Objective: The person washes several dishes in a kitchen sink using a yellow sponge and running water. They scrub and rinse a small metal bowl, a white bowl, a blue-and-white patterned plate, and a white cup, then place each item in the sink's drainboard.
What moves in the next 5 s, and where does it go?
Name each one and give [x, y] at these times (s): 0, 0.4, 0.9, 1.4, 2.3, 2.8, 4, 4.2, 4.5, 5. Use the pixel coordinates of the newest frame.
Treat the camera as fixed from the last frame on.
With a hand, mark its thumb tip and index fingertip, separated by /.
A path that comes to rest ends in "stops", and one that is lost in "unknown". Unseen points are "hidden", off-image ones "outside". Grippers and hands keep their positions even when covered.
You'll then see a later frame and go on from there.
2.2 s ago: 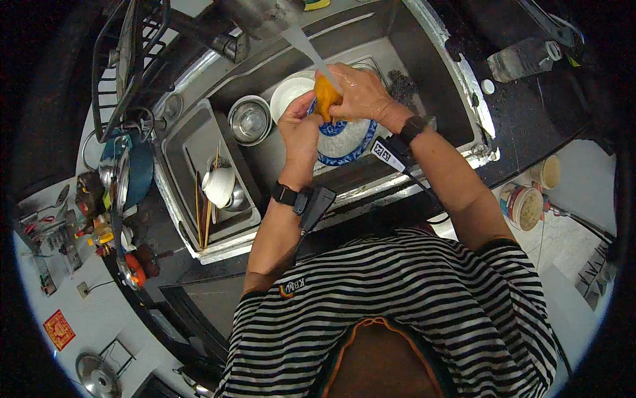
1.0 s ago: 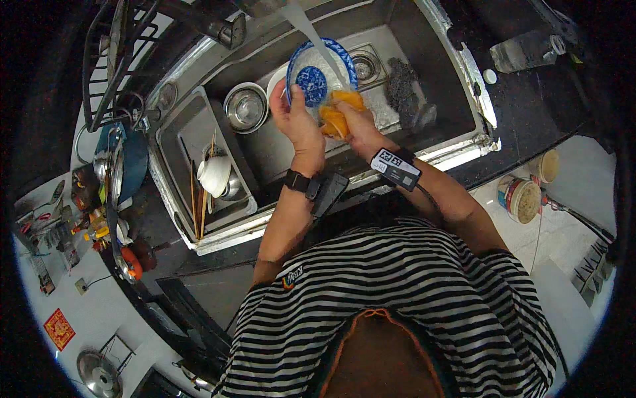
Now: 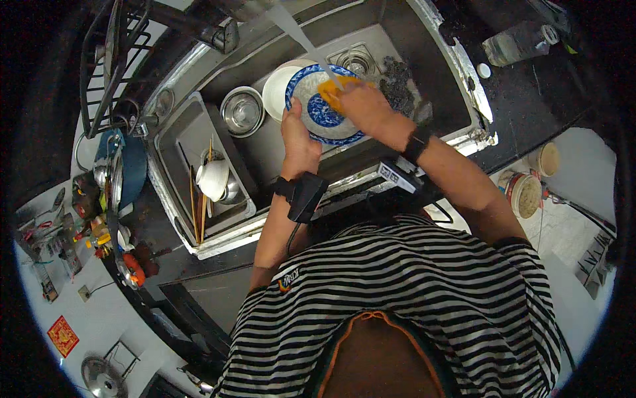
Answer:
blue-and-white patterned bowl: [326, 104] [339, 114] [334, 106] [331, 100] [321, 84] [328, 101] [350, 98] [352, 91] [334, 85] [331, 103]
yellow-orange sponge cloth: [336, 93] [349, 58] [337, 80] [355, 80] [350, 108] [335, 74] [357, 71] [380, 74] [383, 99] [336, 68]
left hand: [295, 98]/[306, 92] [311, 104]/[317, 99] [311, 97]/[304, 76] [303, 99]/[293, 76] [297, 95]/[284, 82] [303, 93]/[291, 85] [342, 125]/[349, 129] [342, 116]/[346, 121] [319, 101]/[314, 100] [316, 120]/[306, 98]
right hand: [340, 104]/[342, 102] [351, 68]/[351, 69] [338, 86]/[337, 64] [348, 81]/[348, 67] [339, 91]/[343, 79] [330, 75]/[339, 57] [355, 53]/[348, 43] [365, 63]/[345, 62] [382, 82]/[357, 79] [335, 83]/[325, 48]

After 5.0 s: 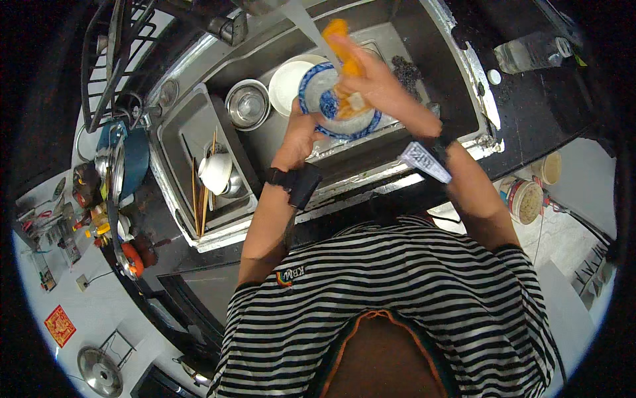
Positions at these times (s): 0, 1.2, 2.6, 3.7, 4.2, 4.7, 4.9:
blue-and-white patterned bowl: [339, 100] [336, 105] [350, 72] [357, 65] [335, 79] [334, 103] [329, 91]
yellow-orange sponge cloth: [347, 66] [330, 83] [372, 115] stops
left hand: [323, 117]/[314, 94] [334, 88]/[323, 66] [348, 97]/[349, 92] [362, 92]/[367, 89] [328, 106]/[316, 89] [310, 105]/[318, 85] [308, 104]/[281, 81]
right hand: [345, 81]/[337, 45] [344, 78]/[335, 63] [379, 89]/[379, 74] [372, 99]/[379, 79] [347, 109]/[347, 94] [351, 88]/[334, 78] [364, 74]/[352, 62]

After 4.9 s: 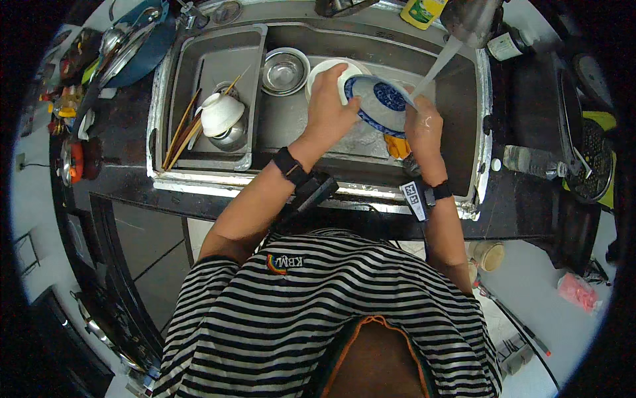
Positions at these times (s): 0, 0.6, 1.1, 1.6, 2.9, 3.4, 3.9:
blue-and-white patterned bowl: [382, 104] [392, 102] [406, 104] [352, 102] [220, 100] [220, 100] [226, 100]
large white bowl: [329, 80] [329, 80] [329, 80] [329, 80] [344, 87] [389, 116] [385, 120]
left hand: [358, 103]/[352, 71] [380, 118]/[379, 111] [407, 101]/[407, 103] [335, 92]/[342, 91] [202, 114]/[205, 118] [203, 121]/[199, 118] [344, 117]/[353, 116]
right hand: [410, 108]/[408, 94] [407, 100]/[408, 102] [416, 108]/[425, 101] [405, 115]/[400, 107] [344, 106]/[348, 106] [403, 109]/[396, 107] [412, 118]/[396, 113]

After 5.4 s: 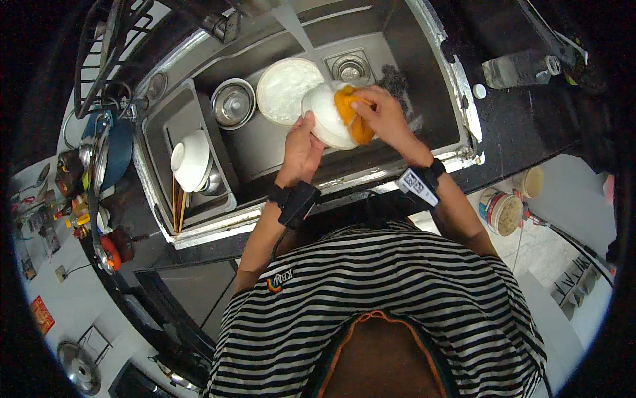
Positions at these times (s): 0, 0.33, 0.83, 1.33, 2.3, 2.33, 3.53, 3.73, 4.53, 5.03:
yellow-orange sponge cloth: [354, 112] [353, 108] [329, 97] [320, 95] [357, 86] [362, 91] [352, 144] [370, 97] [338, 89] [343, 87]
large white bowl: [333, 114] [333, 110] [340, 115] [341, 122] [336, 108] [334, 105] [318, 103] [307, 118] [328, 105] [328, 108]
left hand: [310, 112]/[316, 104] [305, 107]/[313, 100] [328, 106]/[331, 98] [333, 116]/[335, 110] [326, 125]/[327, 107] [321, 124]/[322, 104] [292, 104]/[291, 98] [292, 115]/[284, 100] [316, 96]/[293, 82] [316, 101]/[300, 81]
right hand: [355, 101]/[356, 93] [357, 102]/[354, 94] [347, 103]/[343, 94] [322, 94]/[324, 84] [334, 71]/[322, 78] [340, 67]/[323, 73] [342, 112]/[339, 106] [353, 92]/[362, 70] [332, 78]/[335, 70] [342, 83]/[341, 70]

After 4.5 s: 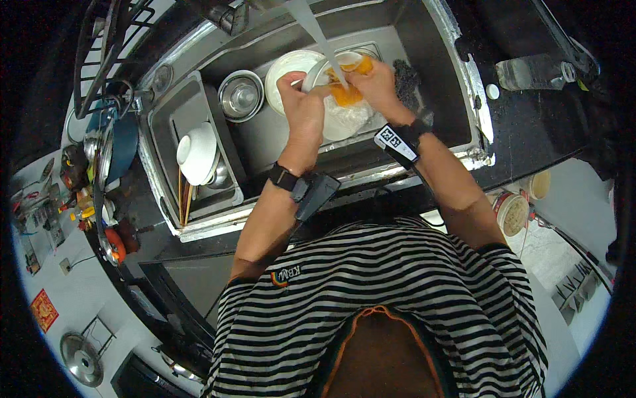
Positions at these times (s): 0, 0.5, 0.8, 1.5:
yellow-orange sponge cloth: [349, 84] [354, 81] [342, 67] [362, 87]
left hand: [327, 90]/[303, 75] [327, 96]/[310, 74] [338, 89]/[317, 73] [335, 96]/[322, 73]
right hand: [343, 72]/[347, 64] [354, 77]/[352, 64] [342, 71]/[345, 56] [359, 80]/[359, 63]

